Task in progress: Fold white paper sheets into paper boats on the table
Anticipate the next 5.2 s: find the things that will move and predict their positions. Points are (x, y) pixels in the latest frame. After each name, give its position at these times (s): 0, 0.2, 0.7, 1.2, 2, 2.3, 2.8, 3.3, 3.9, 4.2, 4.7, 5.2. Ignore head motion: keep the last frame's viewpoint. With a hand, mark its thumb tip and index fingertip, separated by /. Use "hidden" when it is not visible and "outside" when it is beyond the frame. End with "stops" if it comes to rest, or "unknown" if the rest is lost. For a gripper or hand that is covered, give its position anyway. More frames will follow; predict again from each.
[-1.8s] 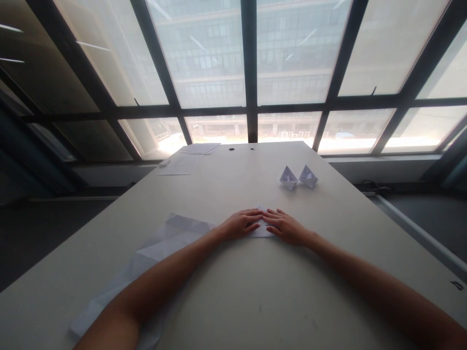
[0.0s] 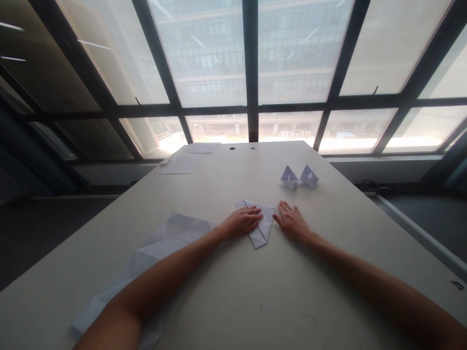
folded white paper: (260, 222) (260, 222) (258, 221) (258, 222) (254, 215) (254, 211) (256, 211) (259, 211) (261, 213) stops
left hand: (258, 223)/(265, 217) (258, 223)/(265, 216) (254, 214)/(253, 203) (253, 215)/(254, 205) (257, 214)/(262, 214) (255, 217)/(260, 209) (258, 224)/(263, 210) (260, 230)/(269, 214) (261, 229)/(263, 209) (261, 232)/(266, 212) (259, 228)/(269, 219) (259, 232)/(269, 223)
right hand: (274, 215)/(276, 204) (272, 217)/(270, 203) (268, 225)/(264, 211) (268, 227)/(262, 215) (266, 228)/(265, 222) (265, 239)/(258, 231) (268, 223)/(265, 209) (274, 216)/(276, 201) (269, 223)/(265, 214) (270, 219)/(268, 217) (273, 215)/(272, 217) (276, 214)/(273, 203)

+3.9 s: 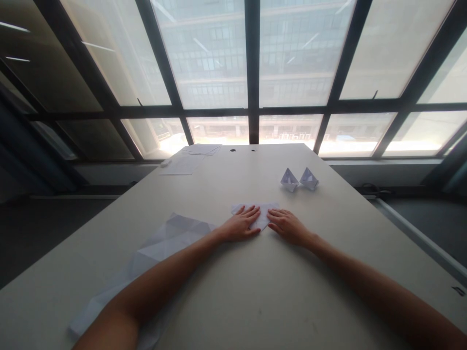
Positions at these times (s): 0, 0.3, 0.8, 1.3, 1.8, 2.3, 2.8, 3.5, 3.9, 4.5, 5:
left hand: (260, 231)/(263, 211) (261, 234)/(265, 214) (259, 231)/(268, 222) (259, 234)/(269, 226) (259, 235)/(269, 226) (261, 235)/(269, 235) (261, 231)/(269, 232) (262, 237)/(268, 217) (262, 234)/(266, 214) (251, 216)/(252, 206) (253, 218)/(258, 212)
right hand: (269, 225)/(264, 216) (270, 222)/(267, 219) (273, 217)/(272, 219) (275, 216)/(273, 206) (276, 218)/(272, 207) (279, 217)/(269, 207) (273, 225)/(265, 222) (267, 232)/(262, 215) (266, 232)/(263, 213) (275, 219)/(273, 207) (276, 220)/(272, 210)

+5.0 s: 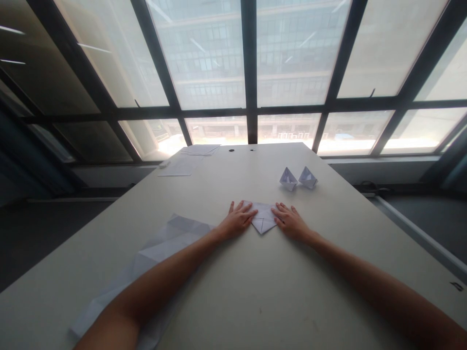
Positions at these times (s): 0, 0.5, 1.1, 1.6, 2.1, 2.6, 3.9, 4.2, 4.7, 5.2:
left hand: (253, 218)/(258, 211) (255, 220)/(261, 213) (252, 216)/(255, 210) (252, 219)/(254, 208) (253, 218)/(254, 209) (251, 214)/(252, 213) (249, 206)/(248, 209) (244, 205)/(247, 201) (246, 208)/(253, 210) (248, 215)/(258, 214)

